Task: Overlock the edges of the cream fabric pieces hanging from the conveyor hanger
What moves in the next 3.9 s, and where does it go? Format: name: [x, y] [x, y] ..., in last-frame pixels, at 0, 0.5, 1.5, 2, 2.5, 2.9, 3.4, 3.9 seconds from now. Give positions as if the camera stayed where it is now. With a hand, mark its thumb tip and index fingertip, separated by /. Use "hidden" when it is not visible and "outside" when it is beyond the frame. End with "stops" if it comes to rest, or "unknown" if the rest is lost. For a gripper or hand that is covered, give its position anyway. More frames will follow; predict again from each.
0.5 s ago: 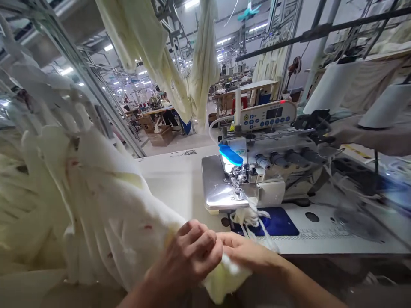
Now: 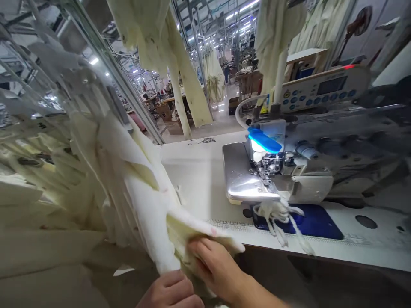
cream fabric pieces on a clip hanger: [138, 192] [151, 206] [182, 194] [183, 189] [183, 198] [185, 199] [184, 198] [185, 196]
right hand: [201, 252]/[197, 251] [258, 222]/[259, 233] [277, 202]/[276, 195] [278, 201]/[271, 183] unknown

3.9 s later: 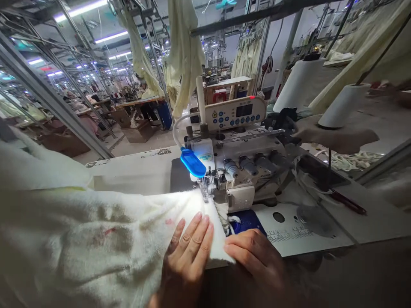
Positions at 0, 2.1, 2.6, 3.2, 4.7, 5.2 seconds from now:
cream fabric pieces on a clip hanger: [112, 235] [92, 17] stops

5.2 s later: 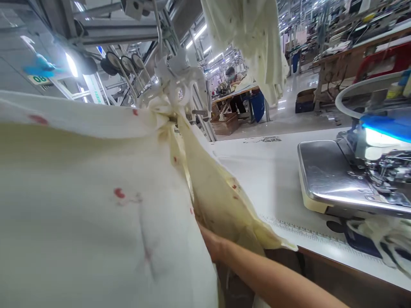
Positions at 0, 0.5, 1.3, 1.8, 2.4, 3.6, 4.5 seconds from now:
cream fabric pieces on a clip hanger: [135, 201] [224, 183] [261, 166] [266, 165] [273, 167] [319, 167] [299, 169]
right hand: [193, 204]/[185, 214] [322, 207]/[330, 219] outside outside outside/[398, 202] outside outside

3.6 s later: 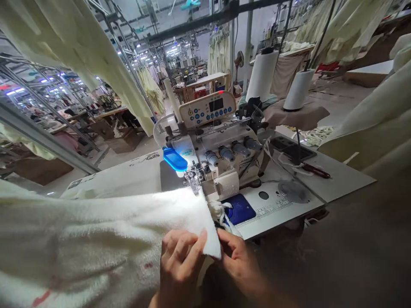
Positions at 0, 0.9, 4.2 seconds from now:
cream fabric pieces on a clip hanger: [96, 244] [89, 247] hidden
right hand: [204, 243]/[211, 253] [226, 239]/[217, 242] unknown

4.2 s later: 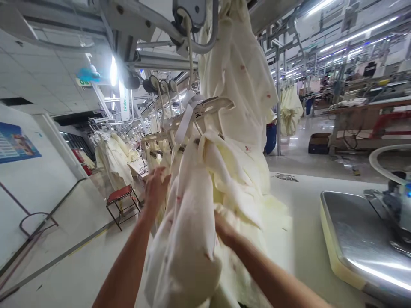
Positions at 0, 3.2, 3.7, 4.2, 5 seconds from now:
cream fabric pieces on a clip hanger: [199, 222] [160, 231] [133, 219] [259, 238] [246, 209]

